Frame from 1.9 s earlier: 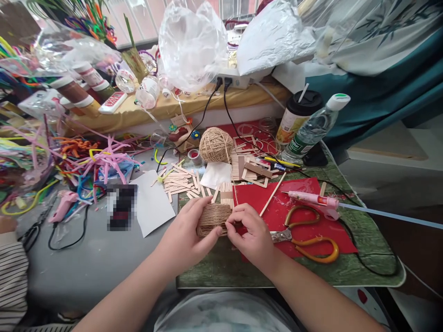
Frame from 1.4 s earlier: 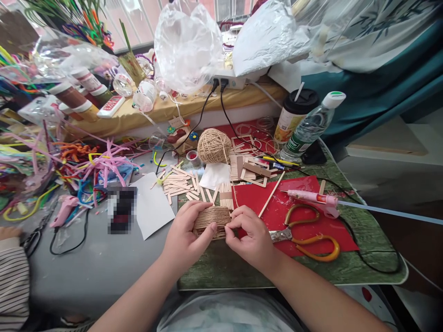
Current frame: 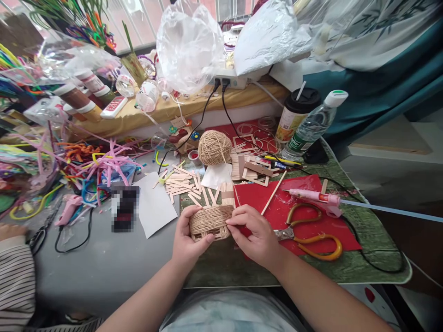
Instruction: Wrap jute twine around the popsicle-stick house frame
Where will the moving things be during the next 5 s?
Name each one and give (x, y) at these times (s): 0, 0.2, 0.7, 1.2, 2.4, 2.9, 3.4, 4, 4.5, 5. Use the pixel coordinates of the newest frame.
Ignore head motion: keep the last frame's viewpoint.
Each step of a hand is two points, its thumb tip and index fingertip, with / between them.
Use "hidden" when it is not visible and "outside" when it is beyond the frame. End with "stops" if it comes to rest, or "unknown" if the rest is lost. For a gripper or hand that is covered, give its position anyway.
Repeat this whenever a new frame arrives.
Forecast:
twine-wrapped popsicle-stick house frame: (210, 222) (210, 222) (217, 220) (217, 218) (212, 225) (221, 224) (222, 223) (218, 224) stops
left hand: (211, 232)/(199, 211) (211, 231)/(202, 211) (216, 224)/(221, 204) (215, 221)/(220, 202) (221, 241)/(212, 207) (229, 233)/(229, 206) (212, 227)/(226, 207) (223, 236)/(218, 206) (228, 244)/(218, 212) (226, 236)/(219, 204)

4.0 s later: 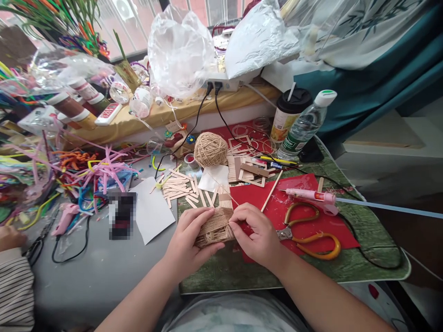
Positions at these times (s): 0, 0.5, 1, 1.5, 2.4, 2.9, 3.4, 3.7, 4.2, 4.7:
twine-wrapped popsicle-stick house frame: (214, 228) (213, 231) (214, 229) (217, 229) (210, 229) (217, 229) (217, 229) (218, 227) (208, 231) (206, 233)
left hand: (219, 240)/(213, 210) (225, 247)/(213, 216) (223, 240)/(215, 208) (210, 234)/(217, 212) (217, 246)/(202, 217) (225, 240)/(220, 206) (221, 240)/(216, 210) (218, 238)/(217, 212) (213, 245)/(204, 217) (207, 250)/(199, 217)
right hand: (233, 223)/(231, 227) (228, 229)/(224, 232) (228, 228)/(224, 230) (229, 225)/(227, 228) (231, 226)/(227, 228) (228, 231)/(224, 231) (230, 227)/(228, 231) (230, 228)/(229, 234) (228, 227)/(227, 232) (225, 230)/(224, 235)

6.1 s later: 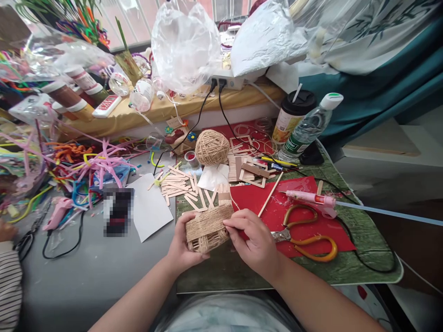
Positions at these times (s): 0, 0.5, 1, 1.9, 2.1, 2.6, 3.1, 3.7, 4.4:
twine-wrapped popsicle-stick house frame: (208, 229) (221, 228) (213, 229) (218, 231) (216, 230) (209, 229) (206, 231) (213, 225) (211, 227)
left hand: (207, 257)/(195, 217) (226, 249)/(222, 203) (210, 239)/(212, 207) (234, 254)/(219, 207) (226, 248)/(217, 210) (195, 231)/(202, 213) (187, 235)/(192, 216) (215, 230)/(215, 211) (213, 227)/(215, 215)
right hand: (232, 228)/(224, 224) (230, 231)/(221, 227) (232, 224)/(226, 224) (228, 233)/(223, 234) (229, 233)/(224, 233) (228, 231)/(226, 235) (228, 231)/(226, 236) (228, 230)/(228, 234) (223, 231)/(229, 239)

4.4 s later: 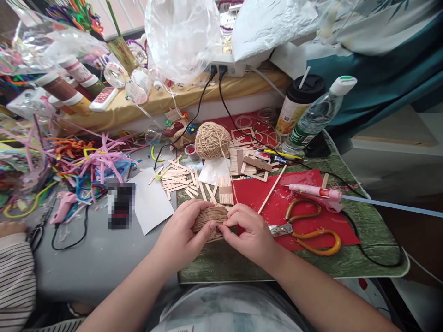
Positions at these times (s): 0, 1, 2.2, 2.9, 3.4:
left hand: (213, 221)/(214, 209) (211, 218)/(213, 209) (221, 242)/(211, 202) (215, 245)/(197, 209) (207, 228)/(198, 215)

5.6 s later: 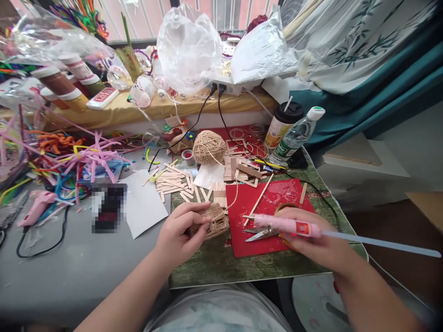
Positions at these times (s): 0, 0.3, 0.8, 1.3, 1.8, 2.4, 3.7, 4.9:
pink hot glue gun with long glue stick: (291, 227) (257, 231) (252, 229) (254, 230) (253, 231) (307, 200) (294, 210) (307, 191)
right hand: (283, 237)/(276, 229) (255, 240)/(249, 237) (249, 238)/(249, 239) (250, 238)/(251, 239) (249, 240)/(251, 241) (298, 206)/(294, 199) (304, 221)/(311, 215) (306, 217)/(310, 223)

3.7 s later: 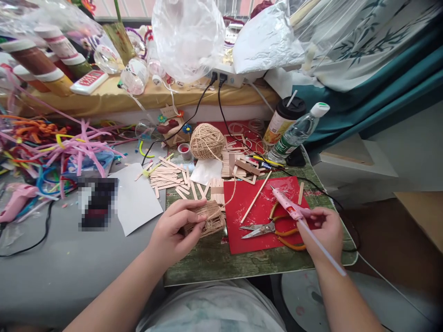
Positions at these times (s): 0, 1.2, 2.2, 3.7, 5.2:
pink hot glue gun with long glue stick: (291, 207) (306, 189) stops
left hand: (199, 222)/(202, 224) (200, 221)/(203, 223) (209, 234)/(205, 220) (217, 243)/(202, 196) (212, 228)/(207, 203)
right hand: (300, 219)/(306, 212) (302, 215)/(307, 220) (229, 217)/(219, 216) (224, 215)/(220, 216) (229, 216)/(221, 213)

